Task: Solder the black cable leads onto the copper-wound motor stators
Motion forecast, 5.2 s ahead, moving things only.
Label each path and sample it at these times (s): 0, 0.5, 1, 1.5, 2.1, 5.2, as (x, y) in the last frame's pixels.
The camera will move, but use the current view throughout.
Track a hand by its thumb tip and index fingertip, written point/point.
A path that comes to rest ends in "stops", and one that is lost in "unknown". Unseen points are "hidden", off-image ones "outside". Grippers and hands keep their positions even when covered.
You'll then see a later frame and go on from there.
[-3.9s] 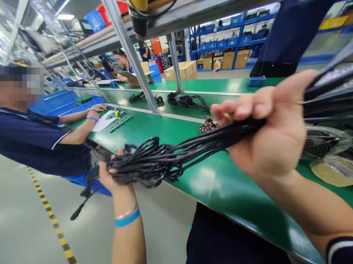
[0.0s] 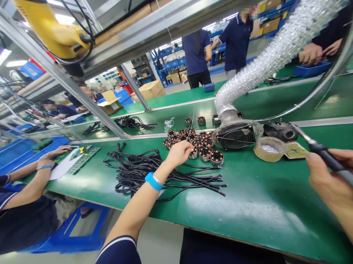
soldering iron: hidden hidden (323, 173) (272, 176) (259, 181) (260, 182)
copper-wound motor stator: (217, 158) (217, 158) (218, 158) (240, 172) (242, 186) (248, 187)
thin solder wire: (185, 92) (174, 81) (186, 82) (196, 88) (197, 101) (191, 106)
left hand: (192, 150)/(193, 152) (187, 146)/(188, 147) (213, 161)/(214, 158) (224, 159)/(225, 165) (227, 179)/(223, 183) (175, 185)/(174, 187)

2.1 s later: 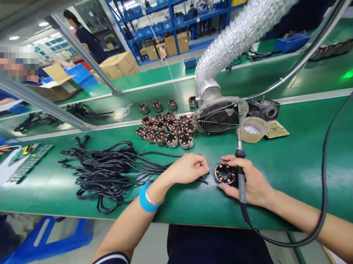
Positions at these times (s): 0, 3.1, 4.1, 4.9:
soldering iron: (241, 167) (242, 167) (248, 168) (246, 173)
copper-wound motor stator: (225, 175) (230, 174) (232, 167) (230, 168)
single black cable: hidden (160, 188) (181, 166) (174, 175)
thin solder wire: (170, 73) (163, 81) (165, 68) (165, 70)
left hand: (209, 169)/(205, 173) (150, 183)/(150, 185) (215, 162)/(220, 167) (214, 160)/(213, 168)
right hand: (220, 183)/(228, 165) (224, 176)/(228, 160) (226, 166)/(229, 159) (221, 169)/(229, 162)

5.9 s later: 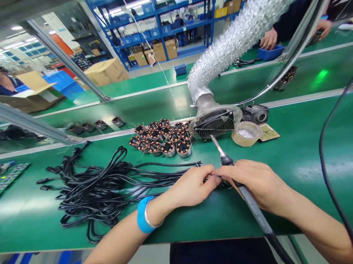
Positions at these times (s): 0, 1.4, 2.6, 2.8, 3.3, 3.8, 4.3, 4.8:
soldering iron: (240, 185) (276, 169) (269, 187) (267, 187) (272, 186) (274, 175) (246, 171) (246, 170)
copper-wound motor stator: (225, 180) (232, 171) stops
single black cable: (168, 188) (176, 180) (175, 180) (175, 180) (176, 180) (176, 180) (171, 179) (173, 181)
thin solder wire: (167, 84) (169, 97) (171, 102) (171, 102) (172, 102) (171, 101) (174, 100) (167, 101)
left hand: (221, 180)/(217, 185) (216, 165)/(215, 171) (218, 164)/(215, 171) (218, 164)/(215, 171) (217, 165)/(216, 171) (218, 164)/(215, 171) (220, 167)/(215, 175) (219, 166)/(214, 174)
right hand: (230, 178)/(215, 173) (254, 164)/(251, 160) (250, 182)/(244, 169) (248, 181)/(242, 171) (254, 181)/(249, 172) (251, 171)/(259, 154) (228, 167)/(224, 166) (227, 172)/(224, 160)

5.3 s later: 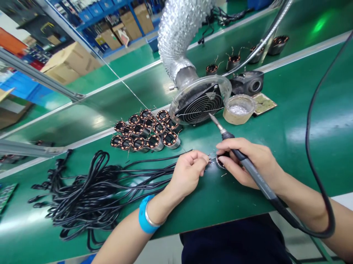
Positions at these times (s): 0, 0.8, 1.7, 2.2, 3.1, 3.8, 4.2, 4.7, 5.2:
soldering iron: (243, 158) (277, 161) (283, 182) (283, 181) (250, 170) (249, 167) (241, 163) (281, 179) (282, 180)
thin solder wire: (127, 87) (138, 89) (137, 90) (138, 91) (135, 86) (124, 83) (122, 86) (123, 84) (127, 86)
left hand: (209, 157)/(206, 165) (210, 156)/(207, 166) (210, 159)/(208, 168) (209, 160)/(206, 168) (216, 167)/(210, 175) (218, 162)/(209, 171) (215, 157)/(209, 167) stops
right hand: (224, 155)/(218, 149) (258, 157)/(254, 153) (260, 179)/(254, 169) (259, 178)/(252, 168) (228, 165)/(221, 167) (226, 174)/(223, 166) (221, 159)/(220, 157) (255, 172)/(247, 156) (258, 174)/(252, 168)

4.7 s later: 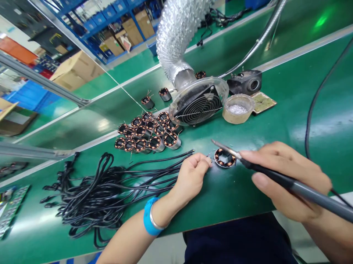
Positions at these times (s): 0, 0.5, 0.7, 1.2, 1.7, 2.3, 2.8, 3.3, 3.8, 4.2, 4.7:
soldering iron: (276, 176) (278, 177) (277, 181) (277, 191) (272, 190) (277, 184) (281, 180) (277, 142) (233, 161) (235, 159) (230, 154)
single black cable: (164, 186) (164, 185) (165, 185) (166, 185) (166, 183) (169, 183) (169, 184) (164, 189) (161, 184) (160, 177) (154, 180)
thin solder wire: (124, 89) (128, 91) (129, 92) (132, 92) (132, 93) (133, 95) (131, 94) (123, 89) (122, 81) (119, 85) (121, 83)
left hand: (212, 157)/(209, 168) (213, 157)/(207, 168) (214, 157)/(206, 169) (213, 157)/(207, 169) (213, 158)/(207, 169) (212, 158)/(209, 168) (211, 158)/(208, 168) (212, 154)/(211, 167) (221, 162)/(210, 165) (210, 156)/(204, 162) (213, 160)/(215, 161)
right hand: (252, 170)/(242, 154) (256, 172)/(249, 166) (254, 175)/(245, 169) (256, 185)/(247, 176) (253, 184)/(243, 177) (257, 180)/(252, 167) (262, 173)/(256, 163) (251, 136)/(247, 128) (222, 158)/(214, 159) (222, 159)/(215, 158) (218, 159)/(209, 152)

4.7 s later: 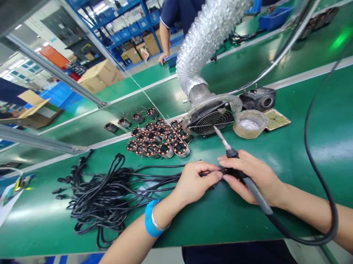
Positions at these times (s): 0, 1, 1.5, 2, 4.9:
soldering iron: (242, 170) (250, 180) (275, 171) (254, 171) hidden
copper-wound motor stator: (233, 173) (238, 180) (252, 219) stops
copper-wound motor stator: (181, 149) (180, 150) (233, 164) (234, 171) hidden
single black cable: (168, 188) (206, 215) (206, 215) (206, 215) (148, 205)
thin solder wire: (145, 94) (161, 103) (168, 107) (144, 108) (113, 107)
left hand: (223, 173)/(224, 174) (180, 161)/(185, 151) (238, 171)/(229, 166) (204, 152)/(208, 157) (14, 229)/(38, 229)
right hand: (228, 173)/(220, 165) (231, 186)/(229, 172) (250, 173)/(249, 158) (239, 179)/(236, 165) unknown

